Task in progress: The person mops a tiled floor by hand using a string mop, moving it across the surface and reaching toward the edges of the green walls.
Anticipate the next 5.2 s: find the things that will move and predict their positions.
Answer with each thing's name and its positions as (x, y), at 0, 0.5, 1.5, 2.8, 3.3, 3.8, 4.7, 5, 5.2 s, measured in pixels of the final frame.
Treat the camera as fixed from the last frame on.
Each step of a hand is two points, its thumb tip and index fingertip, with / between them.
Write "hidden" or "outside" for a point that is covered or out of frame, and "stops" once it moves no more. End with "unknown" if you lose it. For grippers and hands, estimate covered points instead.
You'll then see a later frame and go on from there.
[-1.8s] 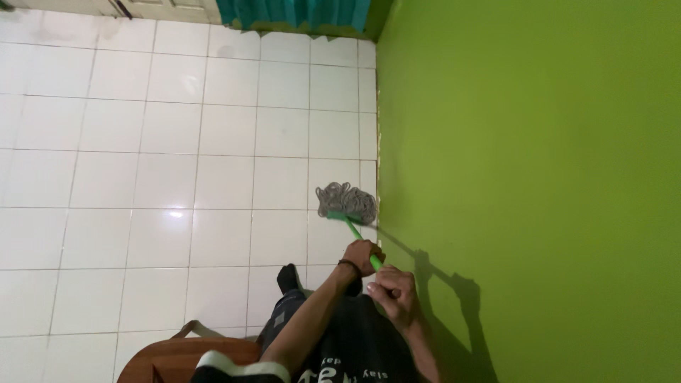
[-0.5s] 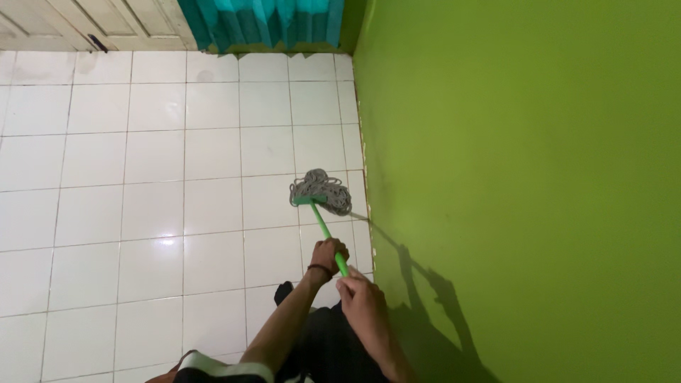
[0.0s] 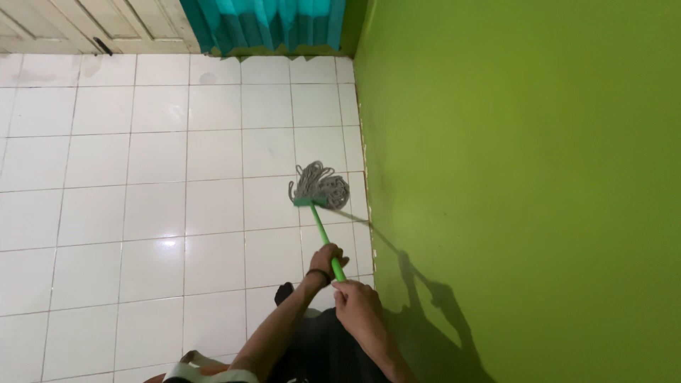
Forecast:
string mop with green handle: (318, 220) (301, 223) (260, 230) (189, 212) (197, 220) (185, 243) (177, 209) (232, 231) (282, 241)
left hand: (347, 259)/(339, 260) (322, 268)/(322, 269) (298, 261)/(293, 266) (239, 243)/(239, 244) (261, 244)/(249, 255) (238, 257)/(231, 274) (244, 243)/(229, 253) (290, 265)/(273, 276) (325, 280)/(309, 289)
right hand: (335, 290)/(334, 282) (318, 302)/(316, 299) (272, 295)/(270, 291) (213, 273)/(211, 270) (225, 280)/(223, 279) (187, 303)/(187, 299) (203, 280)/(204, 277) (252, 308)/(252, 301) (287, 320)/(287, 309)

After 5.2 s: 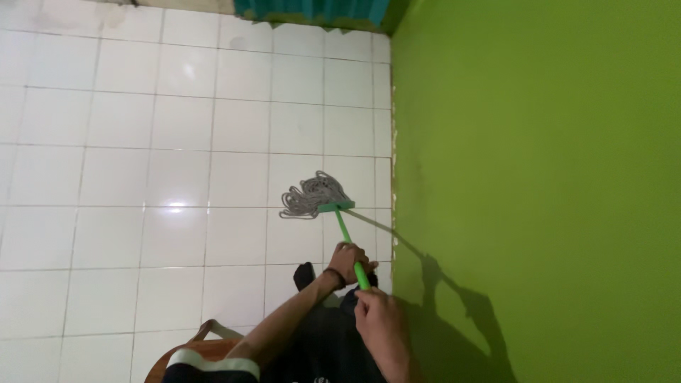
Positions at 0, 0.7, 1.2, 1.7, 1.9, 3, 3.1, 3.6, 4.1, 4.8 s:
string mop with green handle: (343, 223) (391, 221) (407, 241) (400, 199) (405, 216) (406, 211) (398, 219) (343, 189) (300, 215) (236, 181)
left hand: (376, 265)/(358, 272) (419, 275)/(406, 275) (419, 290)/(416, 290) (414, 252)/(405, 248) (426, 269)/(411, 267) (415, 248)/(408, 250) (408, 255)/(401, 256) (361, 232)/(355, 234) (339, 239)/(324, 250) (282, 215)/(274, 221)
right hand: (358, 301)/(356, 290) (436, 319)/(434, 310) (443, 325)/(439, 315) (429, 286)/(427, 277) (443, 298)/(440, 290) (437, 277)/(433, 270) (432, 282)/(427, 275) (369, 269)/(366, 262) (320, 269)/(316, 264) (255, 250)/(255, 245)

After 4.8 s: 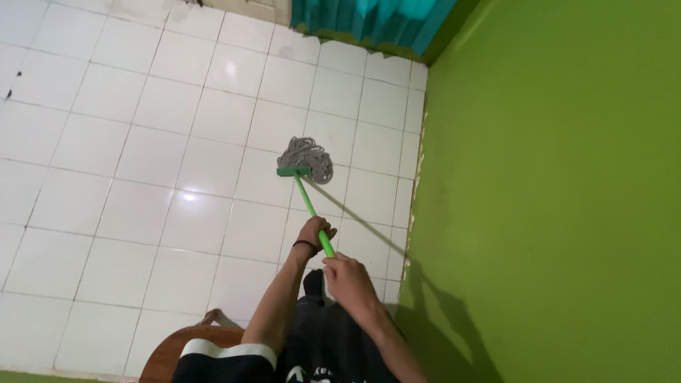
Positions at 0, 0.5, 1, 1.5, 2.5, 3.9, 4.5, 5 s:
string mop with green handle: (304, 194) (309, 227) (295, 192) (293, 204) (239, 214) (172, 193) (163, 188) (139, 195)
left hand: (334, 232)/(325, 235) (342, 251)/(338, 253) (327, 216)/(322, 220) (319, 243)/(315, 245) (279, 257)/(277, 254) (208, 240)/(207, 242) (208, 234)/(197, 238) (182, 232)/(182, 234)
right hand: (324, 267)/(323, 261) (344, 280)/(339, 275) (325, 246)/(322, 243) (302, 258)/(303, 253) (254, 268)/(252, 257) (147, 261)/(151, 252) (140, 263)/(142, 255) (114, 260)/(118, 254)

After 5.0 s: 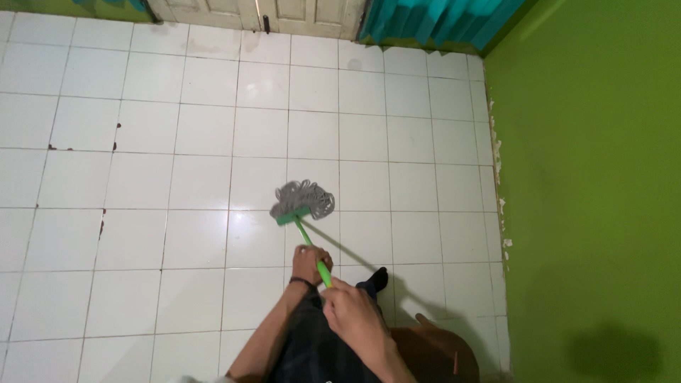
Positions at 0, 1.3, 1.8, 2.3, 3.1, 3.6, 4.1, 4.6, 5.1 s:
string mop with green handle: (303, 231) (309, 221) (300, 205) (338, 245) (260, 247) (285, 235) (341, 229) (346, 232) (344, 240)
left hand: (327, 260)/(326, 261) (336, 254)/(333, 257) (336, 251)/(328, 250) (364, 281)/(352, 282) (304, 272)/(297, 278) (335, 262)/(323, 266) (366, 262)/(360, 263) (378, 277)/(362, 273) (363, 283)/(355, 281)
right hand: (329, 301)/(325, 295) (342, 290)/(338, 279) (337, 287)/(332, 277) (351, 311)/(350, 302) (302, 305)/(297, 296) (341, 293)/(336, 283) (369, 285)/(367, 277) (384, 300)/(384, 291) (365, 316)/(365, 306)

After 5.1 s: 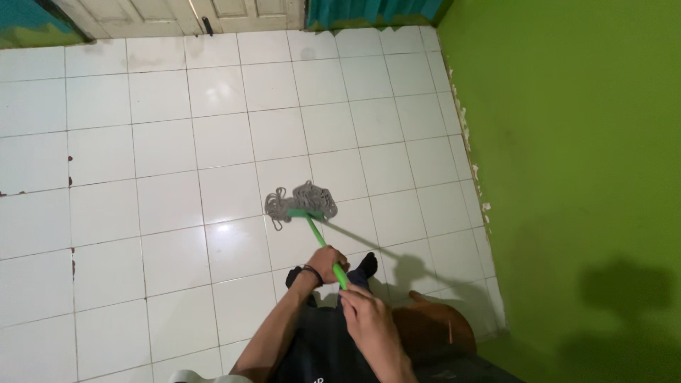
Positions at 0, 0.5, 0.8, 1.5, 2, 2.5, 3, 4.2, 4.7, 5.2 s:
string mop with green handle: (316, 231) (301, 201) (324, 221) (344, 189) (370, 202) (380, 223) (337, 191) (280, 206) (264, 189) (330, 217)
left hand: (346, 269)/(339, 269) (338, 246)/(327, 245) (360, 263)/(348, 263) (368, 231)/(360, 232) (401, 246)/(391, 247) (406, 260)/(401, 257) (360, 231)/(355, 230) (323, 241)/(321, 240) (307, 221)/(301, 226) (361, 252)/(351, 253)
right hand: (344, 300)/(343, 291) (334, 278)/(332, 271) (356, 289)/(354, 279) (384, 258)/(382, 248) (421, 271)/(417, 262) (422, 269)/(418, 265) (364, 247)/(362, 245) (305, 255)/(311, 258) (287, 247)/(299, 257) (336, 263)/(352, 277)

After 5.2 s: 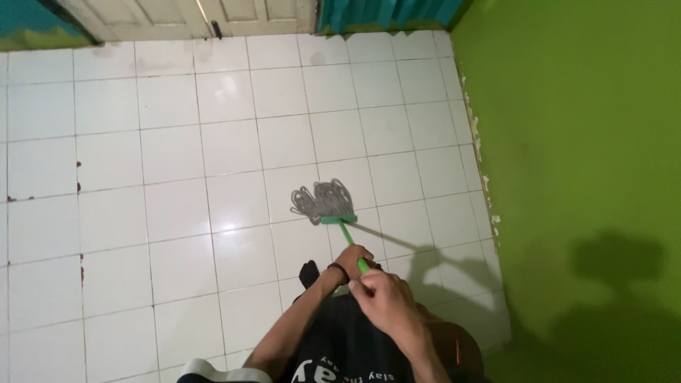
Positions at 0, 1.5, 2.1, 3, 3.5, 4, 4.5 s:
string mop with green handle: (346, 232) (434, 257) (348, 259) (369, 249) (339, 254) (318, 245) (297, 262)
left hand: (374, 266)/(364, 266) (438, 301)/(436, 293) (369, 291)/(366, 289) (395, 275)/(379, 277) (367, 282)/(361, 283) (352, 274)/(346, 277) (336, 284)/(335, 286)
right hand: (355, 283)/(370, 298) (447, 310)/(457, 324) (380, 329)/(399, 333) (369, 311)/(390, 323) (369, 327)/(383, 328) (354, 325)/(366, 328) (339, 333)/(354, 331)

